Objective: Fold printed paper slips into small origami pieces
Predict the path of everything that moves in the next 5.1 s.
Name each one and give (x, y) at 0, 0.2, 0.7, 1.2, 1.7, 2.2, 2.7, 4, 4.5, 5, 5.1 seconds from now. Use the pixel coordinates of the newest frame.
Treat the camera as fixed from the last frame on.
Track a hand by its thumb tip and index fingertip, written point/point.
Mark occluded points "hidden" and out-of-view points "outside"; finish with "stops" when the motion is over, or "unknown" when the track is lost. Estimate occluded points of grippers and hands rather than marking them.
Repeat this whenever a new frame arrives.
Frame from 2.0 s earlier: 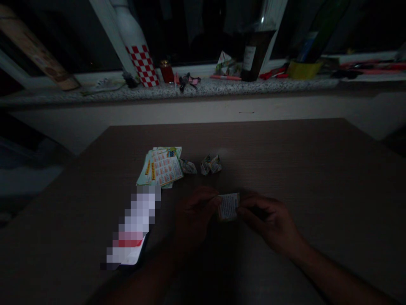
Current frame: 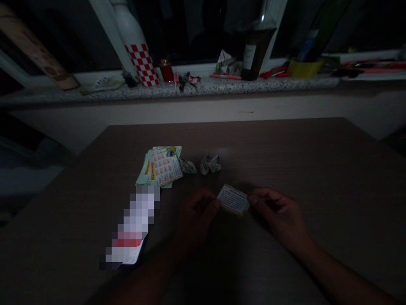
green and white printed paper slip: (233, 200) (233, 200) (236, 199) (237, 204) (237, 205) (238, 205) (240, 204) (236, 213) stops
left hand: (219, 200)/(218, 204) (218, 199)/(218, 204) (223, 207)/(218, 184) (236, 224)/(231, 193) (238, 228)/(233, 192) (225, 211)/(222, 180) (214, 215)/(234, 209) (220, 228)/(233, 226) (218, 231)/(233, 227) (220, 230)/(227, 227) (221, 229)/(226, 226)
right hand: (250, 197)/(248, 201) (248, 197)/(248, 204) (250, 196)/(250, 202) (255, 200)/(245, 195) (243, 210)/(239, 188) (251, 199)/(246, 183) (253, 200)/(244, 186) (246, 221)/(233, 210) (242, 222)/(234, 211) stops

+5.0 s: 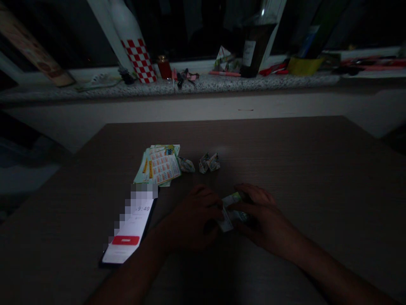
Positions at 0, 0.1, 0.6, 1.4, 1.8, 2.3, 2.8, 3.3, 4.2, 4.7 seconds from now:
left hand: (218, 229)/(225, 225) (219, 227)/(224, 225) (220, 213)/(219, 214) (220, 211)/(221, 211) (221, 211)/(221, 212) (222, 211)/(222, 210) (222, 211)/(222, 209) (227, 217)/(221, 210) (216, 214)/(207, 213) (206, 214)/(211, 210)

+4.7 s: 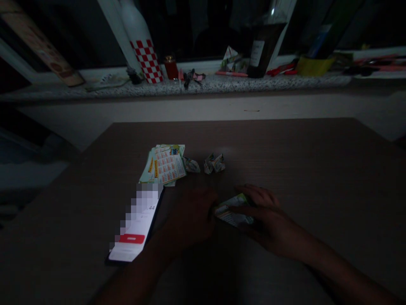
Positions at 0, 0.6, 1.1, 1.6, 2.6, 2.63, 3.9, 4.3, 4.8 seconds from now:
green and white printed paper slip: (233, 211) (238, 204) hidden hidden (243, 214) (244, 213) (237, 224) (235, 226) (237, 216)
left hand: (211, 215)/(216, 211) (225, 210)/(228, 210) (238, 218)/(239, 220) (238, 216)/(235, 219) (239, 218)/(242, 214) (239, 218)/(242, 216) (230, 205)/(225, 205) (237, 208)/(229, 207) (235, 220)/(234, 218)
right hand: (244, 224)/(228, 208) (250, 212)/(244, 207) (248, 222)/(244, 222) (249, 223)/(243, 224) (252, 217)/(250, 218) (251, 216)/(249, 217) (257, 220)/(247, 215) (252, 228)/(243, 223) (252, 216)/(248, 213)

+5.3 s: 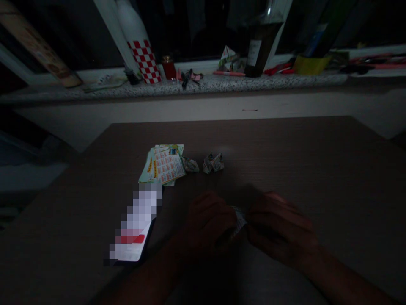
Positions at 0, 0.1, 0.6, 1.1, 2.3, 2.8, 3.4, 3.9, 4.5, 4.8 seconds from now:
green and white printed paper slip: (237, 223) (238, 223) (234, 211) (237, 202) (237, 211) (242, 205) (234, 217) (235, 216) (242, 213) (242, 216)
left hand: (241, 228)/(239, 228) (241, 228)/(239, 228) (226, 210)/(224, 214) (237, 215)/(241, 214) (231, 210)/(230, 216) (211, 199)/(213, 188) (233, 205)/(236, 209) (230, 202)/(234, 202) (234, 209)/(238, 201) (239, 212)/(244, 212)
right hand: (248, 224)/(249, 225) (249, 225)/(249, 226) (250, 222)/(249, 224) (250, 214)/(248, 215) (250, 223)/(250, 224) (255, 216)/(255, 218) (249, 213)/(245, 206) (248, 227)/(240, 215) (249, 214)/(249, 222) (247, 214)/(250, 223)

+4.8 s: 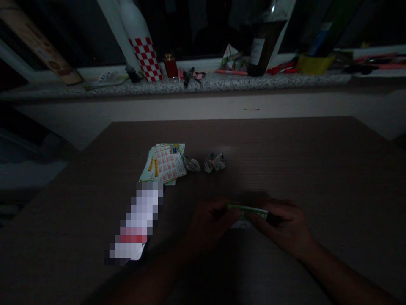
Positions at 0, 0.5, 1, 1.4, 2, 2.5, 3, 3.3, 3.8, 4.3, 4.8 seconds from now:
left hand: (241, 212)/(245, 212) (241, 211)/(243, 221) (242, 211)/(240, 227) (242, 212)/(240, 228) (241, 211)/(244, 223) (237, 210)/(246, 217) (242, 220)/(243, 228) (240, 214)/(242, 223) (239, 213)/(242, 221) (240, 213)/(241, 223) (240, 211)/(238, 225)
right hand: (249, 214)/(252, 223) (248, 213)/(256, 226) (248, 213)/(258, 227) (249, 215)/(260, 228) (248, 217)/(251, 221) (246, 216)/(245, 216) (247, 216)/(248, 217) (251, 209)/(253, 218) (258, 204)/(257, 223) (251, 209)/(253, 233) (245, 216)/(246, 233)

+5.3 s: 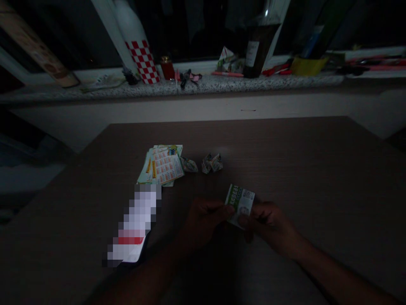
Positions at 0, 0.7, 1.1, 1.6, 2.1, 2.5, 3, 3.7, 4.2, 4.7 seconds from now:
left hand: (234, 208)/(232, 224) (236, 209)/(235, 225) (235, 211)/(235, 225) (230, 208)/(230, 218) (226, 206)/(228, 201) (238, 217)/(239, 219) (239, 218)/(240, 219) (235, 215)/(237, 215) (207, 196)/(208, 195) (236, 219)/(241, 216)
right hand: (237, 221)/(247, 239) (245, 214)/(252, 242) (249, 205)/(254, 238) (256, 208)/(252, 199) (253, 214)/(249, 210) (250, 219)/(246, 217) (247, 223)/(246, 223) (249, 223)/(247, 222) (261, 219)/(257, 217) (253, 218)/(250, 217)

